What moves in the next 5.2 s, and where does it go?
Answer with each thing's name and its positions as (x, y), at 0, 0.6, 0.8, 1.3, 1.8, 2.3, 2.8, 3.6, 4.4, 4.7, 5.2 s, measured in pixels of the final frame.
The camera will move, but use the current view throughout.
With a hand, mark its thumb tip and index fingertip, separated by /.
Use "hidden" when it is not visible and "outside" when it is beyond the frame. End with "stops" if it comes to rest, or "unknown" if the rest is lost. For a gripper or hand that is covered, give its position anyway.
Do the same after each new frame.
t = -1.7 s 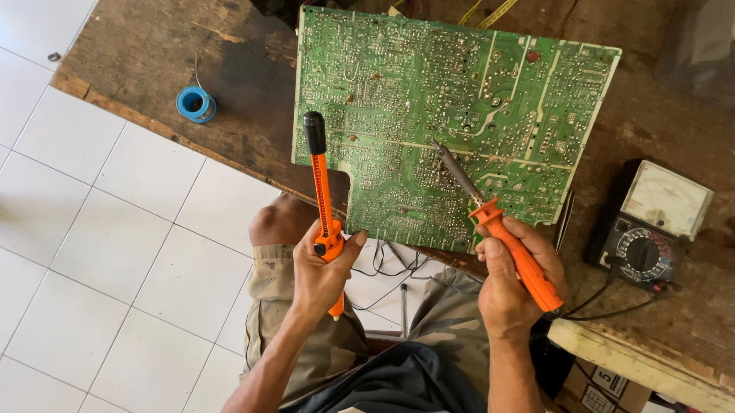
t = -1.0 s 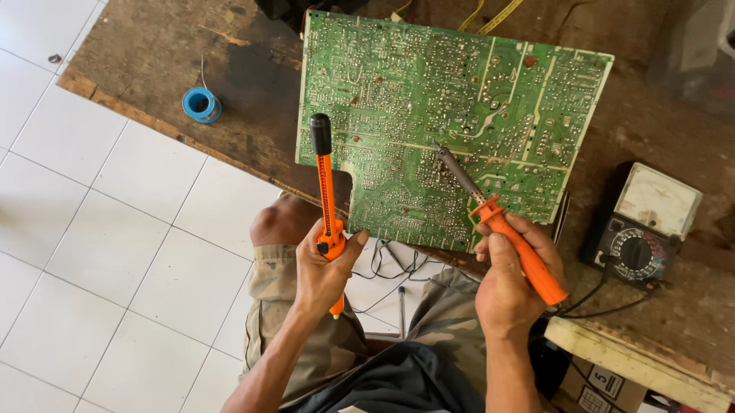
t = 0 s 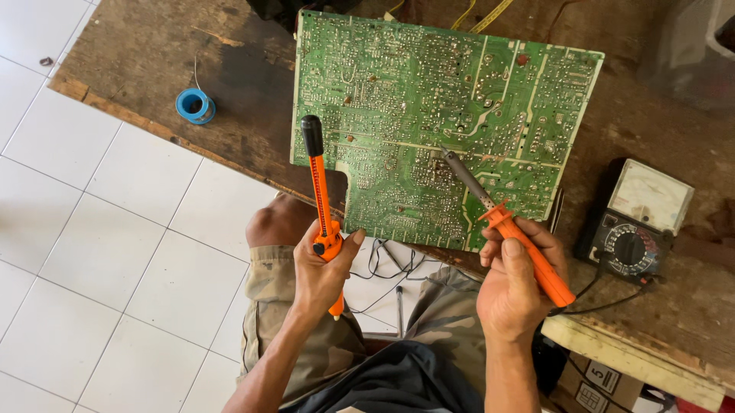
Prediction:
orange-handled soldering iron: (505, 225) (531, 238) (527, 244) (537, 258) (507, 268) (512, 276) (490, 272) (494, 221) (496, 221) (491, 220) (488, 222)
orange and black desoldering pump: (325, 227) (375, 318) (391, 347) (367, 327) (391, 368) (402, 369) (428, 368) (361, 328) stops
left hand: (361, 233)/(336, 245) (387, 339)/(365, 312) (407, 367)/(381, 338) (387, 352)/(365, 322) (416, 404)/(387, 357) (427, 403)/(396, 356) outside/(424, 355) (392, 347)/(372, 314) stops
right hand: (511, 245)/(517, 225) (539, 275)/(547, 238) (531, 284)/(537, 246) (539, 295)/(547, 258) (507, 305)/(516, 268) (500, 311)/(511, 283) (474, 308)/(484, 279) (500, 242)/(507, 217) (502, 243)/(507, 217) (498, 240)/(504, 215) (493, 238)/(499, 216)

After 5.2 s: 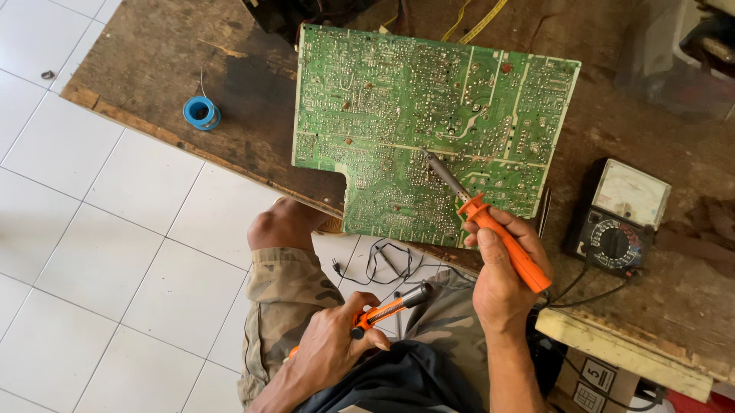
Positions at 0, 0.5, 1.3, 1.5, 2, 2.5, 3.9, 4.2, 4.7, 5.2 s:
orange-handled soldering iron: (481, 217) (489, 217) (487, 217) (486, 216) (488, 216) (511, 216) (478, 223) (481, 221) (494, 218) (479, 221)
left hand: (391, 336)/(373, 308) (374, 317)/(366, 310) stops
right hand: (486, 232)/(491, 211) (498, 236)/(500, 213) (495, 234)/(500, 212) (496, 232)/(498, 211) (497, 230)/(497, 211) (526, 232)/(523, 211) (481, 242)/(491, 219) (484, 239)/(491, 216) (500, 235)/(502, 214) (482, 239)/(492, 218)

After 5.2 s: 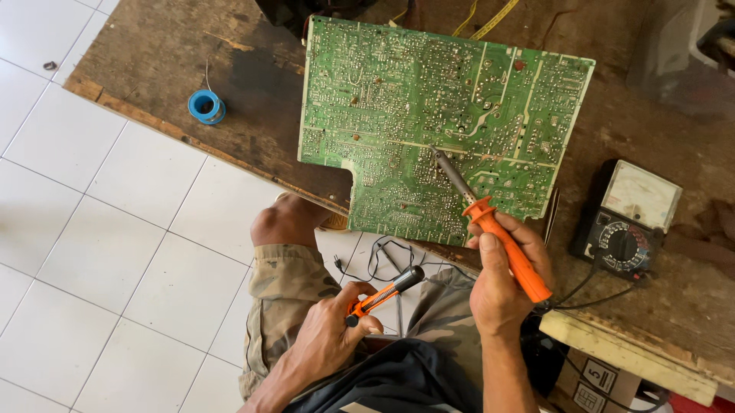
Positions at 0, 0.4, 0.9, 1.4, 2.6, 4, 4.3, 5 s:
right hand: (489, 238)/(500, 217) (488, 240)/(501, 219) (473, 245)/(489, 224) (472, 244)/(488, 224) (490, 248)/(509, 226) (483, 242)/(497, 222) stops

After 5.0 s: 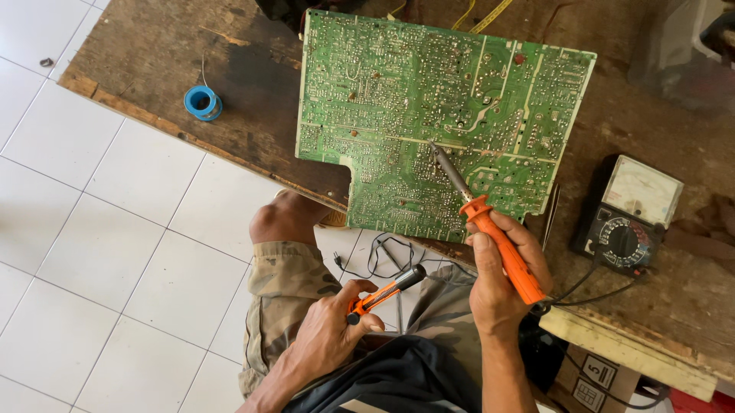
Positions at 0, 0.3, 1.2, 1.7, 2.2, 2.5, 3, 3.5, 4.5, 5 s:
orange-handled soldering iron: (482, 219) (482, 219) (481, 219) (482, 219) (484, 218) (484, 218) (481, 218) (475, 221) (478, 220) (510, 225)
orange and black desoldering pump: (359, 307) (359, 308) (359, 308) (360, 308) (359, 307) (359, 307) (350, 286) (327, 60) (367, 30) (314, 145)
left hand: (382, 315)/(371, 299) (381, 316)/(370, 297) (383, 316)/(371, 299) (383, 316)/(369, 300) (381, 314)/(370, 297) (380, 315)/(371, 299) (363, 291)/(369, 273) (294, 65)/(357, 22) (322, 30)/(397, 3) (315, 146)/(355, 153)
right hand: (482, 238)/(496, 216) (483, 238)/(497, 217) (481, 239)/(495, 217) (481, 237)/(495, 215) (486, 237)/(498, 214) (487, 237)/(498, 214) (482, 237)/(493, 216) (475, 240)/(489, 218) (478, 240)/(491, 219) (516, 245)/(526, 217)

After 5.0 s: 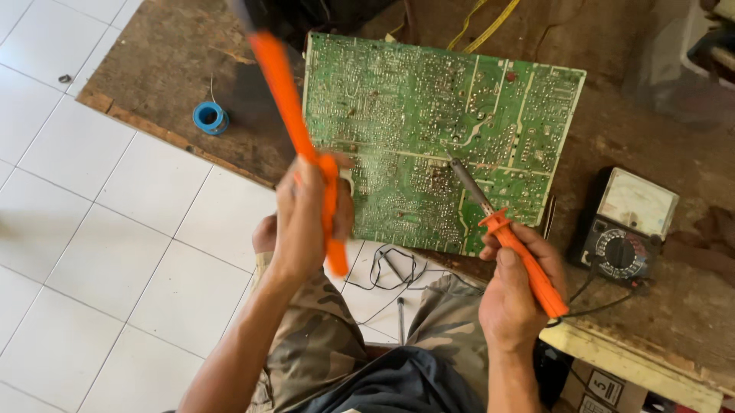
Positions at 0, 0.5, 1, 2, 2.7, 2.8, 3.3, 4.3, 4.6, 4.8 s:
orange-handled soldering iron: (503, 233) (499, 163) (460, 165) (532, 254) (531, 262) (523, 259) (466, 265) (465, 161) (488, 171) (525, 184)
orange and black desoldering pump: (310, 158) (395, 241) (419, 240) (298, 233) (345, 326) (366, 348) (424, 353) (429, 245) (389, 258) (338, 255)
left hand: (310, 159)/(350, 165) (432, 280)/(393, 232) (459, 267)/(427, 226) (302, 234)/(326, 234) (370, 349)/(357, 313) (388, 381)/(364, 335) (466, 403)/(423, 338) (467, 273)/(437, 234) (431, 292)/(400, 245) (370, 280)/(358, 246)
right hand: (509, 253)/(519, 225) (503, 203)/(502, 166) (443, 197)/(447, 169) (551, 275)/(546, 244) (549, 297)/(541, 256) (537, 301)/(529, 259) (463, 301)/(462, 272) (454, 203)/(453, 168) (487, 206)/(483, 170) (539, 211)/(527, 181)

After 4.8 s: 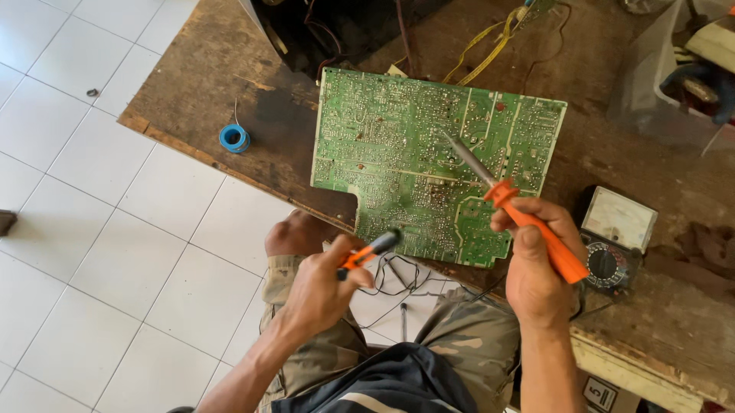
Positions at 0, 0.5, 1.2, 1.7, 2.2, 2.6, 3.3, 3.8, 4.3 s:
orange-handled soldering iron: (511, 205) (493, 235) (486, 234) (461, 247) (450, 251) (455, 259) (461, 250) stops
orange and black desoldering pump: (348, 263) (311, 255) (311, 258) (310, 224) (361, 102) (367, 101) (365, 104) (374, 102) (376, 104)
left hand: (376, 286)/(365, 255) (302, 254)/(328, 254) (302, 257)/(329, 256) (291, 216)/(333, 216) (332, 116)/(381, 77) (345, 116)/(391, 75) (340, 116)/(385, 78) (353, 112)/(396, 75) (359, 111)/(398, 76)
right hand: (522, 229)/(513, 203) (503, 250)/(503, 229) (495, 246)/(494, 229) (459, 265)/(468, 247) (443, 271)/(457, 255) (453, 280)/(461, 259) (460, 267)/(470, 249) stops

